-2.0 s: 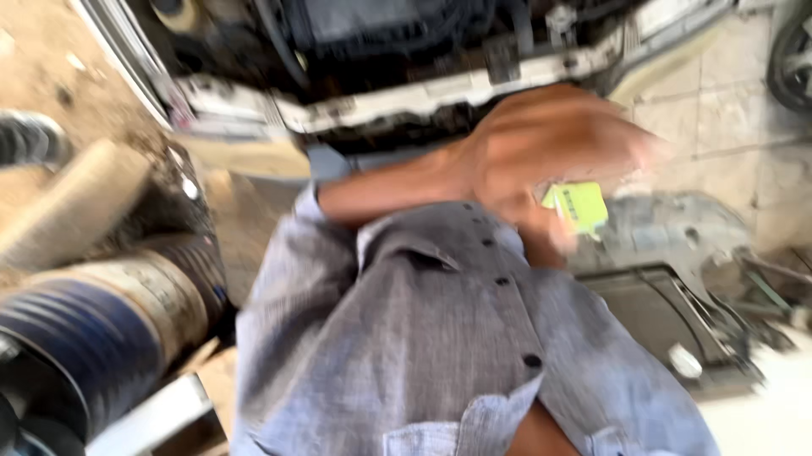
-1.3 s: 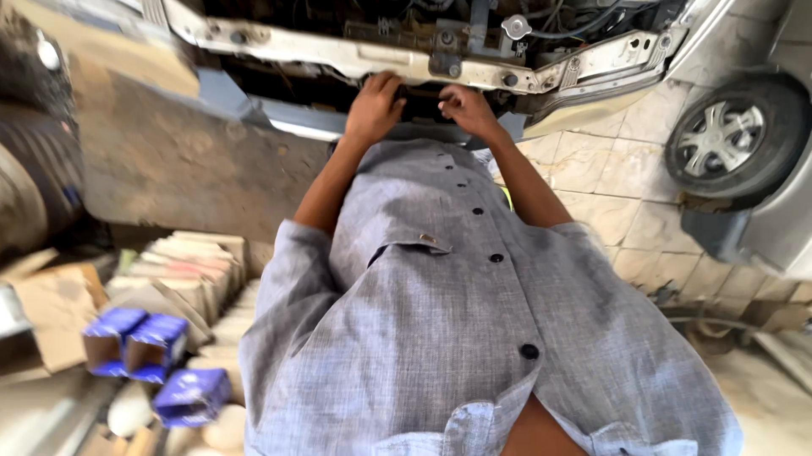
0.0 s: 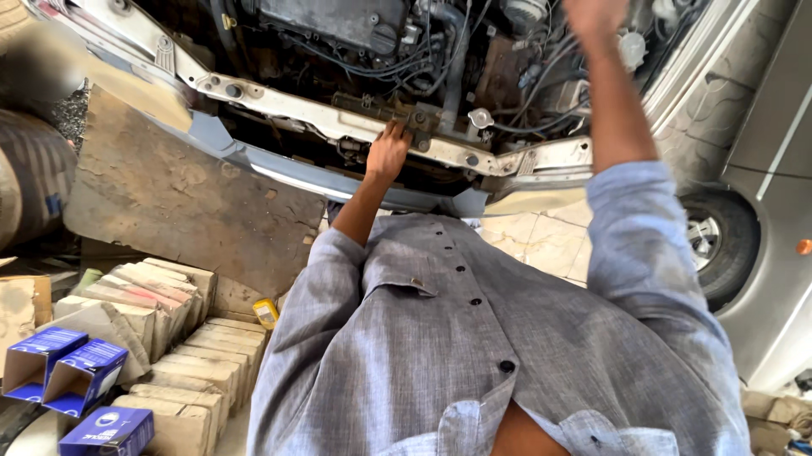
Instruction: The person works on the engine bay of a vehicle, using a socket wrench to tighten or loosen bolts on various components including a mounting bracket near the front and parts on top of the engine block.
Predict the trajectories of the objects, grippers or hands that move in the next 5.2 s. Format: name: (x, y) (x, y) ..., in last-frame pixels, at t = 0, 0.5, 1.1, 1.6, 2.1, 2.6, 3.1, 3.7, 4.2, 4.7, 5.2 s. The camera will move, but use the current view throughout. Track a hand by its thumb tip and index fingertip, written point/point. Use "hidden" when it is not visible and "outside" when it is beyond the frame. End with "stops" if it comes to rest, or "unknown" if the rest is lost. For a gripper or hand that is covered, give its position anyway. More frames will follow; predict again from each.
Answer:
chrome ratchet socket wrench with black grip: hidden hidden hidden (583, 52) (561, 140) (523, 182) (525, 191) (530, 217) (586, 243) (649, 207) (649, 186)
left hand: (403, 146)/(406, 138) (409, 152)/(411, 140) (411, 149)/(414, 137) (407, 146)/(413, 132) (475, 85)/(485, 75) (483, 157)/(484, 144) (489, 166)/(492, 159) (500, 168)/(513, 158) (558, 197)/(570, 186) (617, 174)/(613, 163) (609, 157)/(607, 143)
right hand: (557, 8)/(565, 9) outside (571, 35)/(574, 30) (567, 50)/(577, 43) (528, 189)/(541, 185) (538, 236)/(555, 214) (541, 248)/(557, 223) (536, 271)/(551, 253) (584, 278)/(597, 269) (653, 248)/(670, 233) (660, 229)/(674, 215)

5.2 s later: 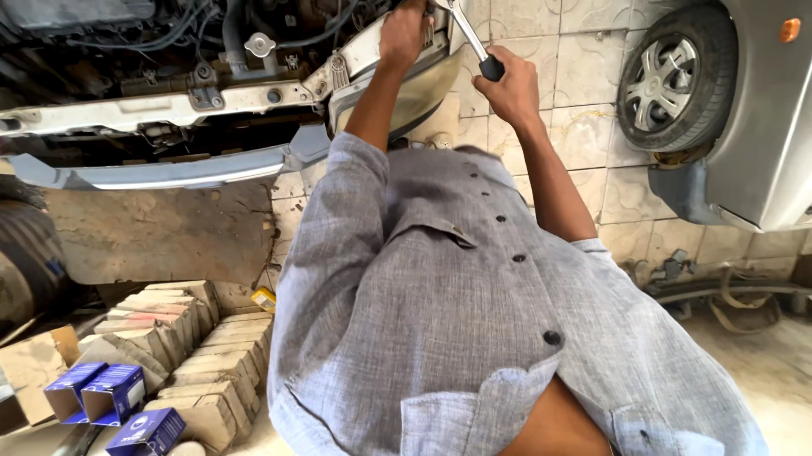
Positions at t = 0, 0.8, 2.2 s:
chrome ratchet socket wrench with black grip: (468, 33) (449, 42) outside
left hand: (430, 20)/(421, 5) outside/(428, 8) (432, 3)/outside
right hand: (476, 78)/(487, 54) (462, 82)/(470, 63) outside

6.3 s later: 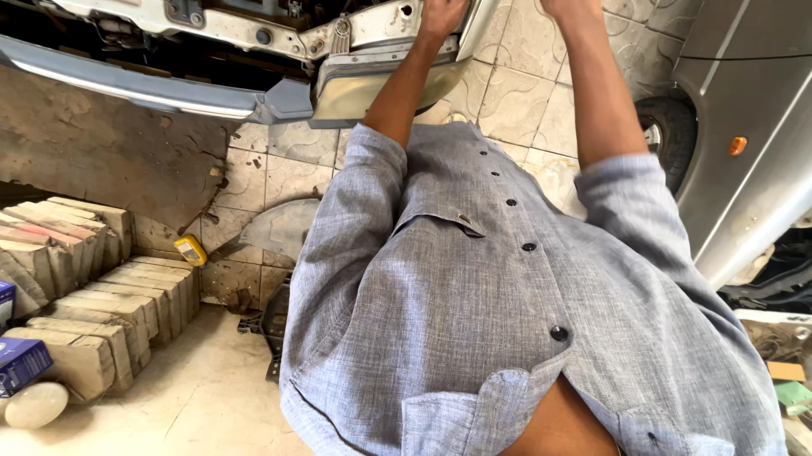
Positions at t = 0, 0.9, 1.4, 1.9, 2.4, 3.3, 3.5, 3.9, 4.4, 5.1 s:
chrome ratchet socket wrench with black grip: hidden hidden (480, 41) outside (488, 51) (480, 57) (493, 49) (513, 6) (485, 47) (479, 59)

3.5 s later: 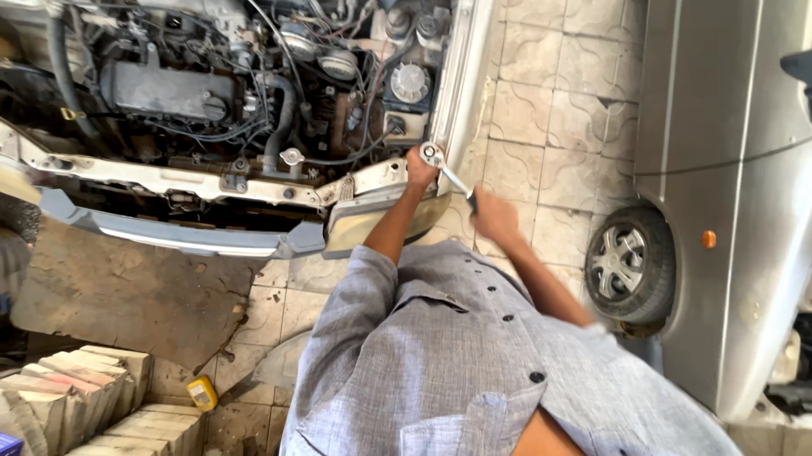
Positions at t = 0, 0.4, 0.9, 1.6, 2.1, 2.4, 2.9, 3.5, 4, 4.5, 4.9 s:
chrome ratchet socket wrench with black grip: (454, 180) (464, 149) (447, 179) (445, 188) (462, 142) (456, 169) (466, 165) (448, 193) (462, 143) (442, 183) (461, 152)
right hand: (476, 212)/(478, 198) (489, 147)/(489, 141) (469, 208)/(471, 195) (459, 222)/(461, 206) (480, 142)/(477, 134) (473, 185)/(472, 174) (483, 172)/(479, 158) (450, 215)/(458, 202) (474, 146)/(472, 139) (456, 207)/(453, 185) (477, 154)/(467, 139)

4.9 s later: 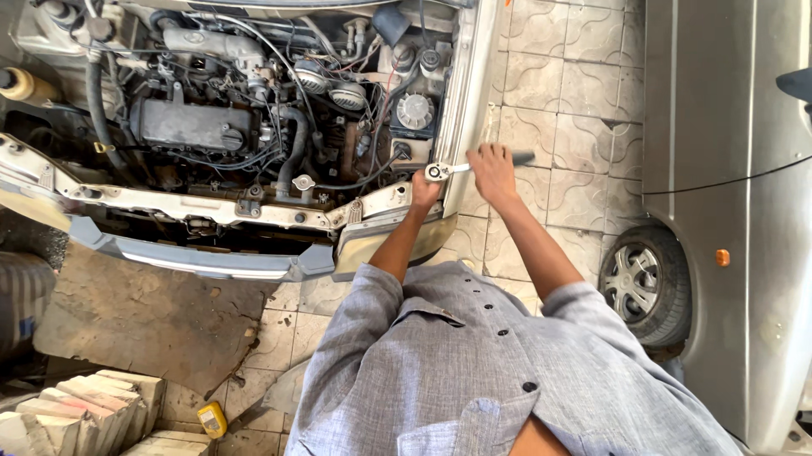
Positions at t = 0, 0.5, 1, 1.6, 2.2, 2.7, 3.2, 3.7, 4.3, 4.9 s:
chrome ratchet socket wrench with black grip: (467, 167) (448, 210) (464, 165) (444, 202) (468, 174) (460, 184) (463, 176) (466, 172) (444, 203) (467, 157)
right hand: (482, 169)/(471, 155) (455, 236)/(458, 213) (474, 166)/(470, 152) (458, 224)/(455, 198) (481, 185)/(480, 172) (475, 198)/(473, 186) (473, 185)/(473, 173) (475, 174)/(473, 163) (448, 224)/(455, 204) (473, 161)/(467, 146)

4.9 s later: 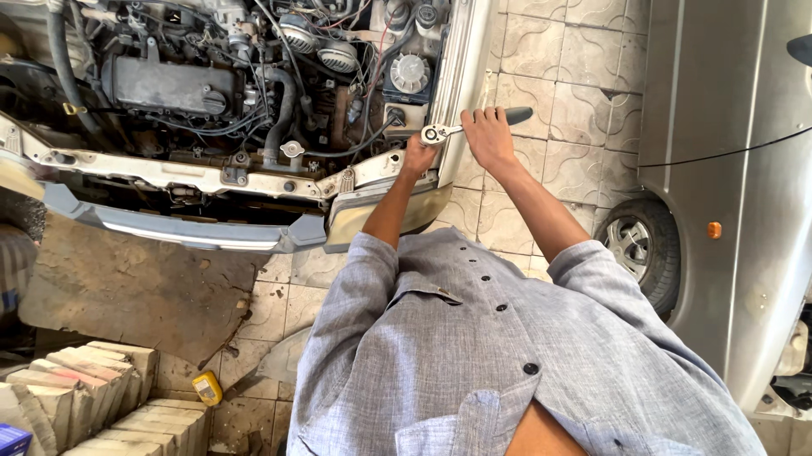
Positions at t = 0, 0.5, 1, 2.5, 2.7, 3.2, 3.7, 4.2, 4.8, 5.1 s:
chrome ratchet socket wrench with black grip: (467, 127) (449, 179) (465, 159) (505, 256) (506, 248) (507, 237) (385, 277) (321, 291) (284, 270) (257, 254)
left hand: (444, 139)/(443, 135) (446, 148)/(443, 143) (415, 164)/(416, 141) (420, 206)/(414, 210) (412, 229)/(409, 238) (412, 241)/(415, 252) (375, 273)/(380, 265) (319, 290)/(323, 282) (259, 272)/(263, 275) (231, 260)/(236, 266)
right hand: (474, 130)/(468, 114) (440, 182)/(447, 162) (444, 171)/(455, 150) (490, 255)/(495, 243) (490, 253)/(496, 241) (475, 259)/(466, 234) (382, 298)/(379, 271) (316, 309)/(318, 288) (247, 170)/(260, 174) (217, 132)/(227, 144)

